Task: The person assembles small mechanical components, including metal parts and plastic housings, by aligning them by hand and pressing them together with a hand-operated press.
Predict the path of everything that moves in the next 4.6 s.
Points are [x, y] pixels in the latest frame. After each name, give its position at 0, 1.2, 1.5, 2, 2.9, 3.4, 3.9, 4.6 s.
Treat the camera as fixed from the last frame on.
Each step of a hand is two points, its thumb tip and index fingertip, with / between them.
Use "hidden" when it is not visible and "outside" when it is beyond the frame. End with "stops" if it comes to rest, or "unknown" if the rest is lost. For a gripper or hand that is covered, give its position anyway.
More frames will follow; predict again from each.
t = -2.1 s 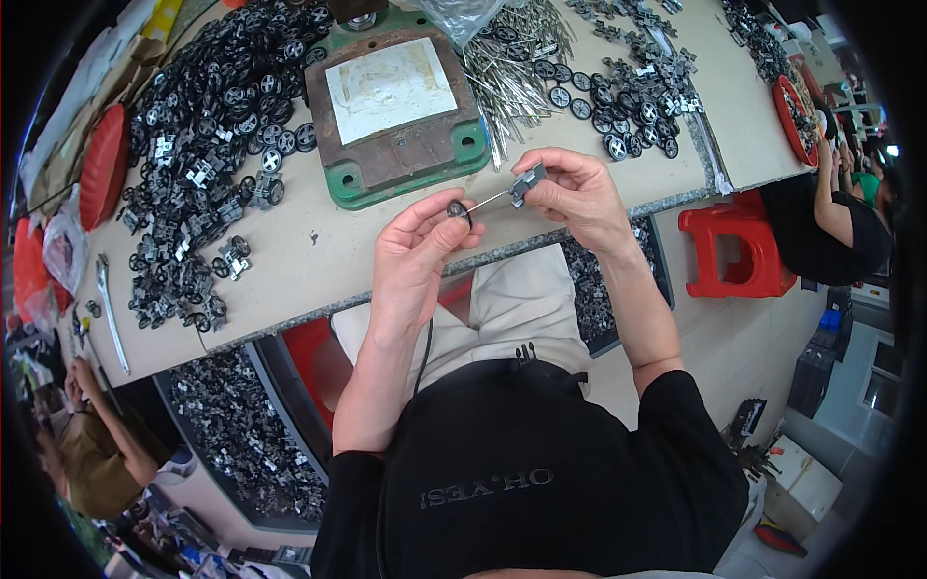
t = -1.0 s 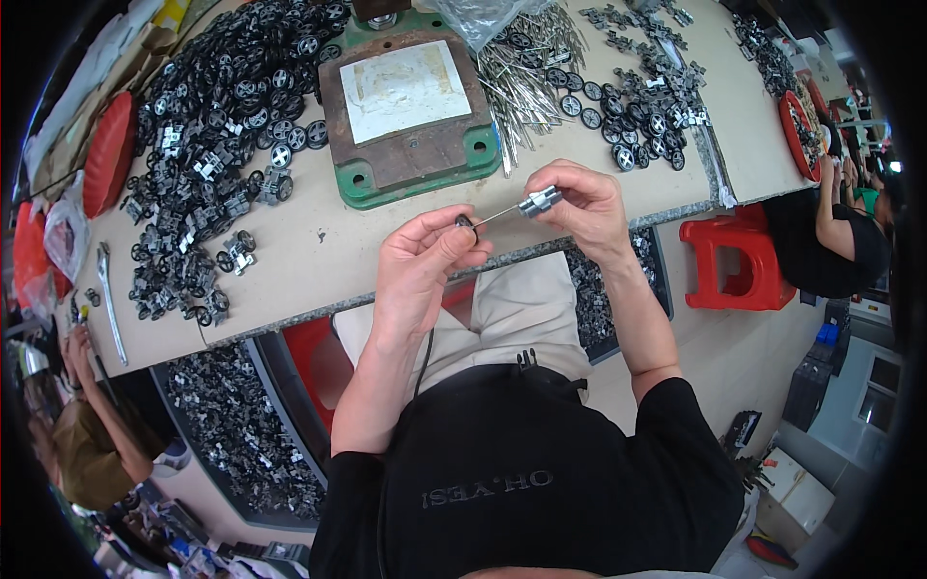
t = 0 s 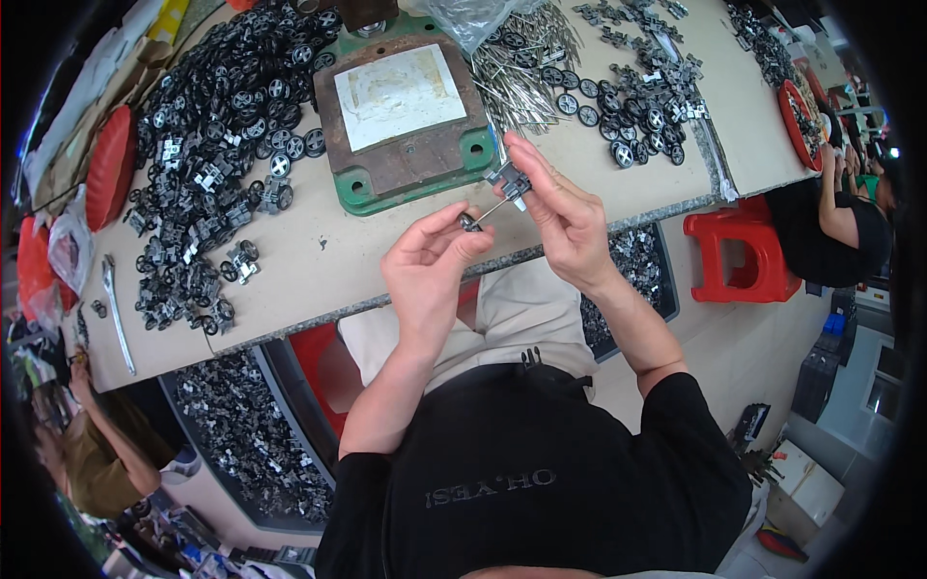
black spoked wheel: [469, 223] [472, 224] [479, 220] [481, 216] [468, 222] [464, 219] [462, 225] [449, 216]
grey plastic housing with metal clips: [510, 182] [513, 194] [499, 195] [497, 201] [486, 208] [481, 206] [480, 213] [467, 203]
black spoked wheel: [588, 114] [588, 114] [588, 114] [588, 114] [525, 183] [511, 186] [518, 199] [505, 193]
right hand: [528, 191]/[515, 144] [525, 208]/[513, 158] [517, 212]/[504, 168] [499, 222]/[489, 197] [528, 198]/[521, 174] [528, 193]/[507, 174] [535, 211]/[525, 175] [503, 215]/[496, 223]

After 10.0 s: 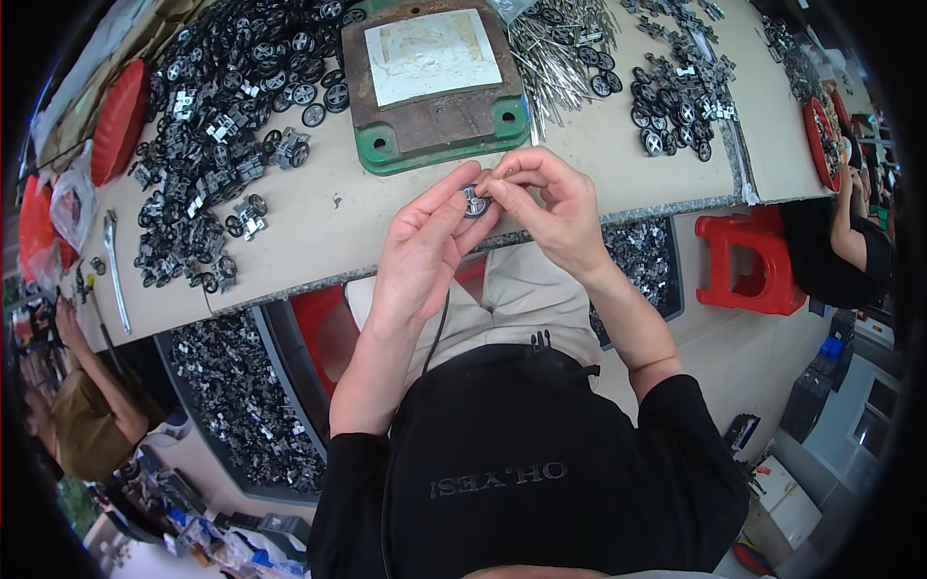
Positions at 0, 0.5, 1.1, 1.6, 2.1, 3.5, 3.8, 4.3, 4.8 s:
black spoked wheel: [474, 200] [479, 201] [482, 201] [483, 203] [499, 204] [497, 202] [497, 203] [505, 205] [496, 203]
thin steel axle: [484, 188] [499, 189] hidden hidden [528, 193] [527, 192] [526, 192] [530, 196] hidden
grey plastic housing with metal clips: hidden hidden [642, 26] [644, 27] [596, 165] [566, 168] [562, 166] [533, 185] [518, 190]
left hand: [459, 193]/[475, 164] [466, 199]/[482, 169] [467, 199]/[485, 170] [467, 203]/[485, 172] [488, 205]/[501, 175] [493, 206]/[499, 175] [497, 209]/[500, 178] [504, 216]/[499, 177] [488, 205]/[491, 173]
right hand: [499, 185]/[496, 175] [552, 155]/[546, 136] [643, 24]/[653, 23] [641, 32]/[642, 25] [587, 185]/[588, 141] [554, 188]/[569, 140] [551, 187]/[565, 141] [529, 201]/[537, 162] [525, 204]/[527, 167]

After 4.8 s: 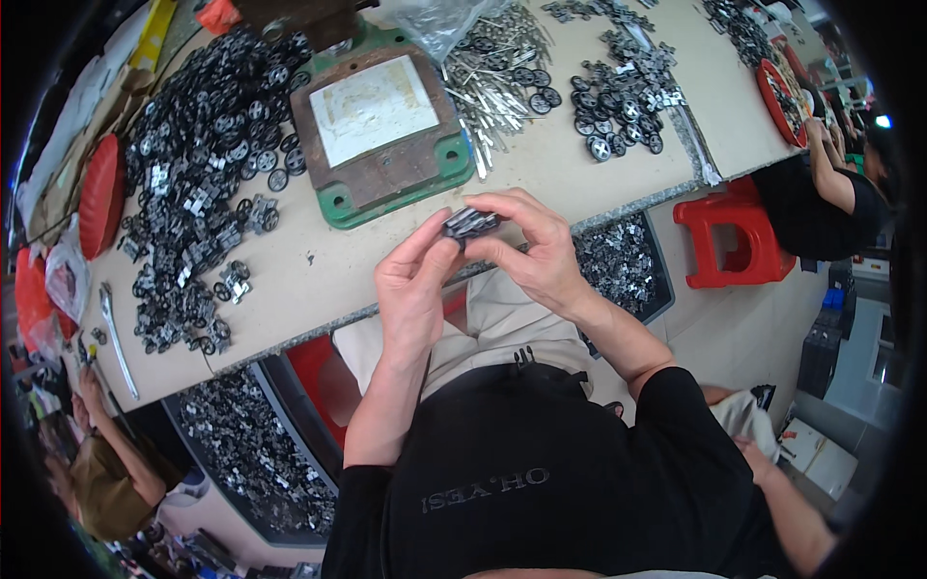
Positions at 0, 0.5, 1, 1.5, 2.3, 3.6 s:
black spoked wheel: [453, 239] [437, 234] [436, 232] [435, 233] [448, 232] [457, 239]
thin steel axle: hidden hidden hidden hidden [475, 207] [484, 227]
grey plastic housing with metal clips: [471, 223] [455, 220] [453, 219] [451, 219] [464, 217] [471, 231]
black spoked wheel: [550, 97] [548, 96] [562, 129] [567, 130] [495, 181] [503, 219]
left hand: [446, 242]/[445, 211] [427, 234]/[436, 205] [423, 230]/[434, 202] [424, 231]/[434, 203] [442, 233]/[449, 205] [462, 247]/[458, 213]
right hand: [479, 235]/[475, 201] [559, 98]/[554, 85] [565, 121]/[562, 112] [573, 128]/[569, 111] [504, 197]/[498, 178] [489, 232]/[485, 220]

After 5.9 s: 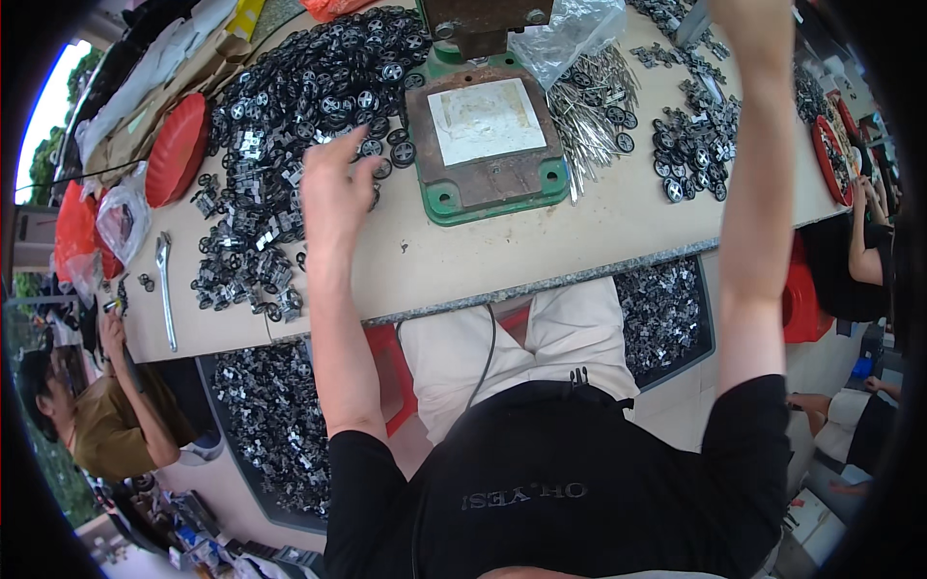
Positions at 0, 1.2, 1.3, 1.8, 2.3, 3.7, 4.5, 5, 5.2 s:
grey plastic housing with metal clips: hidden hidden hidden hidden [699, 141] [594, 221] [593, 224] [580, 232] [561, 244]
left hand: [357, 165]/[342, 136] [524, 263]/[543, 234] [529, 265]/[544, 236] [534, 261]/[550, 235] [526, 254]/[541, 230] [536, 258]/[540, 230] [534, 259]/[537, 230] [542, 267]/[542, 235] [542, 265]/[540, 234]
right hand: outside [579, 241]/[567, 231] [578, 241]/[566, 232] [580, 253]/[572, 235] [701, 140]/[705, 136] [611, 226]/[608, 209] [610, 232]/[608, 214] [585, 251]/[593, 225] [566, 262]/[575, 239]

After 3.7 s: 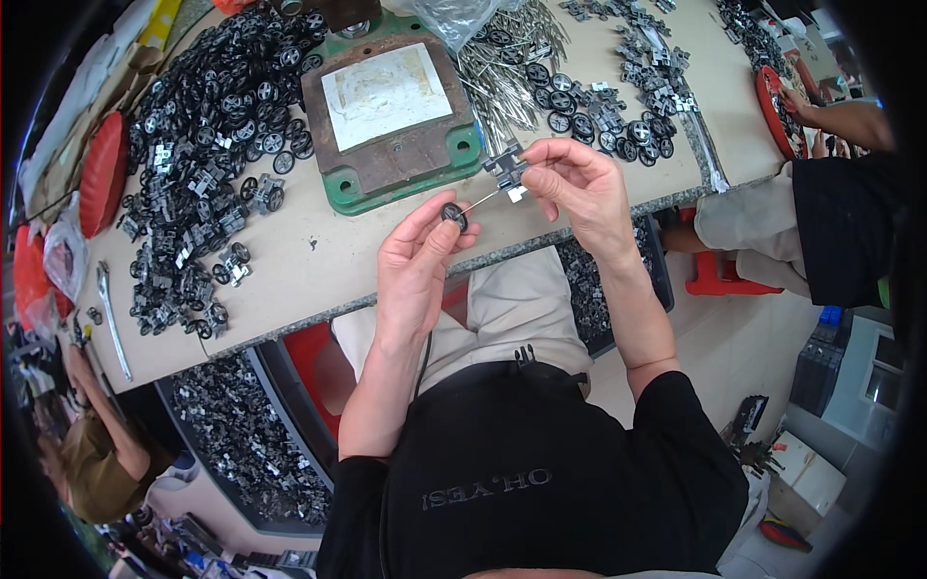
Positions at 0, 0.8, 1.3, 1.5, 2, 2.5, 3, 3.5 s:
grey plastic housing with metal clips: [508, 171] [507, 173] [494, 185] [476, 203] [453, 204] [478, 208] [481, 210] [475, 215]
black spoked wheel: hidden hidden [564, 154] [564, 154] [567, 154] [524, 184] [517, 185] [512, 203]
left hand: [450, 223]/[451, 192] [448, 224]/[447, 193] [458, 231]/[454, 197] [459, 229]/[452, 197] [426, 223]/[441, 198] [457, 228]/[462, 202] [464, 232]/[464, 204] [455, 237]/[452, 206]
right hand: [528, 172]/[522, 155] [529, 179]/[523, 161] [503, 205]/[507, 175] [484, 221]/[490, 194] [571, 161]/[569, 135] [523, 197]/[514, 167] [525, 198]/[512, 176] [528, 221]/[515, 188]

